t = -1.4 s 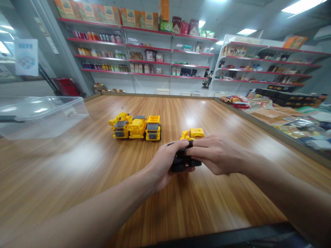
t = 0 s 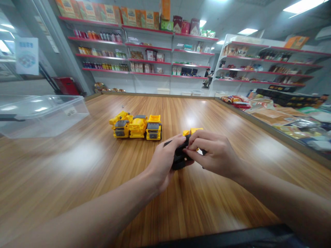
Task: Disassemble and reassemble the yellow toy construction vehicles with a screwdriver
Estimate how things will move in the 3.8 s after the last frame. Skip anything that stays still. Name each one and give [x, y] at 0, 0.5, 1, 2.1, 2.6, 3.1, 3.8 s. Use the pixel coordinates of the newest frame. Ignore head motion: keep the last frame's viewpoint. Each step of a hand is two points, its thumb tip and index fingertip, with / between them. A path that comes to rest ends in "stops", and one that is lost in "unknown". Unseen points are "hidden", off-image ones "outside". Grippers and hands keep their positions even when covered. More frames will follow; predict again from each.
yellow toy truck with black chassis: [180, 153] [182, 147] [183, 144] [182, 142] [183, 142] [187, 143] [186, 145]
black toy screwdriver: [204, 153] [212, 148] [211, 151] [213, 149] [214, 149] [218, 149] [212, 132]
left hand: [186, 138]/[190, 138] [182, 135]/[184, 130] [183, 138]/[185, 134] [179, 135]/[181, 137] [180, 135]/[184, 136] [184, 134]/[188, 139] [184, 140]/[186, 135]
right hand: [189, 151]/[192, 155] [197, 139]/[194, 137] [194, 151]/[185, 131] [195, 141]/[189, 140] [195, 140]/[190, 140] [199, 137]/[191, 136] [210, 112]/[207, 120]

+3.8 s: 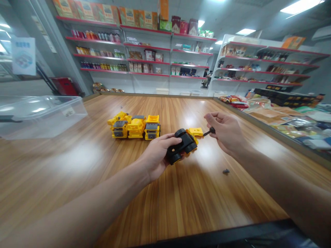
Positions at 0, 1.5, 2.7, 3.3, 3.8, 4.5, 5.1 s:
yellow toy truck with black chassis: [184, 145] [184, 151] stops
black toy screwdriver: [209, 132] [193, 141] [192, 141] [188, 147] hidden hidden hidden
left hand: [182, 140]/[184, 135] [186, 146]/[191, 142] [187, 144]/[191, 143] [187, 144]/[191, 145] [188, 144]/[193, 144] [186, 144]/[191, 141] [188, 144]/[192, 139]
right hand: [207, 112]/[205, 120] [189, 147]/[182, 132] [191, 146]/[184, 136] [194, 151]/[178, 141] [191, 153]/[182, 144] [193, 151]/[181, 141] [193, 150]/[182, 145]

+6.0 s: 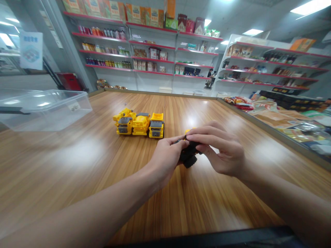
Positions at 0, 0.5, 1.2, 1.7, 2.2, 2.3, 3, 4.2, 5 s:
yellow toy truck with black chassis: [189, 150] [192, 149] [178, 129] [189, 144] [173, 135] [171, 135] [171, 137] [176, 138] [175, 133]
black toy screwdriver: hidden [199, 141] [207, 140] [210, 135] [206, 140] [207, 139] [206, 139] [206, 141] [203, 143]
left hand: [191, 142]/[196, 141] [193, 144]/[197, 144] [173, 137]/[181, 130] [184, 130]/[196, 137] [170, 124]/[178, 129] [172, 128]/[178, 132] [177, 128]/[180, 135] [182, 135]/[186, 136] [188, 132]/[184, 128]
right hand: [199, 147]/[189, 141] [199, 144]/[193, 139] [195, 141]/[193, 126] [194, 140]/[194, 131] [196, 145]/[197, 142] [198, 145]/[197, 143] [197, 143]/[199, 142] [194, 147]/[185, 135] [186, 151]/[190, 142]

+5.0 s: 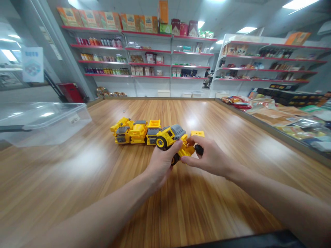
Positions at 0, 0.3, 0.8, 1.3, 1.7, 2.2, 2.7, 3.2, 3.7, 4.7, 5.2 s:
yellow toy truck with black chassis: [171, 141] [173, 139] [173, 139] [172, 140] [176, 142] [178, 145] [178, 145] [175, 141] [166, 140] [170, 141] [173, 143]
black toy screwdriver: [199, 149] [200, 152] [200, 152] [202, 147] [203, 144] [204, 150] [204, 152] [205, 148] [205, 143] [203, 146] [207, 139]
flat yellow truck bed plate: [198, 134] [198, 134] [198, 134] [198, 134] [198, 134] [198, 134] [198, 134] [198, 134] [198, 134] [180, 140] [182, 148]
yellow excavator turret piece: [187, 147] [187, 145] [185, 143] [182, 138] [188, 146] [188, 150] [188, 152] [188, 147] [198, 149] [195, 146] [195, 146]
left hand: [183, 140]/[180, 135] [177, 142]/[182, 137] [167, 136]/[180, 139] [175, 138]/[185, 142] [177, 140]/[187, 147] [175, 139]/[188, 147] [176, 138]/[189, 145] [172, 135]/[183, 139] [163, 132]/[173, 140] [173, 135]/[169, 133] [179, 146]/[168, 135]
right hand: [183, 158]/[187, 148] [183, 159]/[190, 152] [182, 158]/[187, 145] [190, 149]/[186, 135] [191, 144]/[189, 141] [192, 150]/[186, 151] [192, 152]/[186, 149] [193, 146]/[189, 139] [200, 143]/[198, 145] [189, 150]/[184, 140] [198, 136]/[195, 134]

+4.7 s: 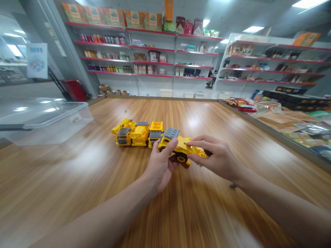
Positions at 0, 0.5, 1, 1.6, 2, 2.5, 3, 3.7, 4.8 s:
yellow toy truck with black chassis: [173, 147] [175, 149] [177, 149] [180, 150] [181, 146] [188, 152] [186, 147] stops
black toy screwdriver: [208, 153] [211, 143] [207, 143] [211, 142] [208, 148] [210, 151] [211, 155] [216, 146] [203, 149]
flat yellow truck bed plate: [184, 145] [185, 154] [185, 155] [184, 159] [177, 156] [184, 169] [179, 164] stops
small gray plastic screw: hidden [196, 142] [194, 143] [195, 140] [193, 147] [191, 148] [190, 150] hidden hidden
left hand: [176, 140]/[172, 137] [182, 152]/[170, 139] [183, 151]/[169, 136] [182, 152]/[176, 138] [178, 145]/[183, 143] [187, 147]/[189, 153] [180, 145]/[187, 146] [177, 144]/[188, 142] [179, 146]/[186, 147]
right hand: [192, 157]/[188, 146] [202, 140]/[198, 137] [197, 144]/[194, 142] [197, 141]/[195, 140] [194, 147]/[191, 146] [195, 150]/[192, 146] [194, 155]/[192, 150] [215, 144]/[211, 137] [209, 149]/[202, 144]

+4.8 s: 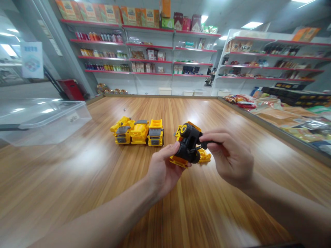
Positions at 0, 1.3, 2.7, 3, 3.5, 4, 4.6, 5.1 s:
yellow toy truck with black chassis: [187, 144] [186, 144] [186, 144] [187, 144] [187, 145] [190, 146] [178, 140] [173, 133]
black toy screwdriver: [204, 145] [207, 157] [211, 161] [211, 158] [216, 154] [211, 147] [197, 147] [191, 144]
flat yellow truck bed plate: [179, 161] [178, 162] [180, 163] [180, 164] [180, 163] [183, 165] [172, 150] [166, 144]
left hand: [179, 143]/[186, 143] [182, 145]/[184, 148] [180, 144]/[184, 146] [183, 146]/[183, 151] [181, 144]/[186, 146] [182, 145]/[191, 145] [182, 144]/[177, 146] [179, 142]/[169, 140]
right hand: [209, 145]/[203, 140] [192, 159]/[191, 152] [195, 155]/[191, 154] [196, 152]/[193, 151] [206, 143]/[201, 145] [203, 147]/[198, 142] [198, 151]/[191, 135] [193, 148]/[188, 139]

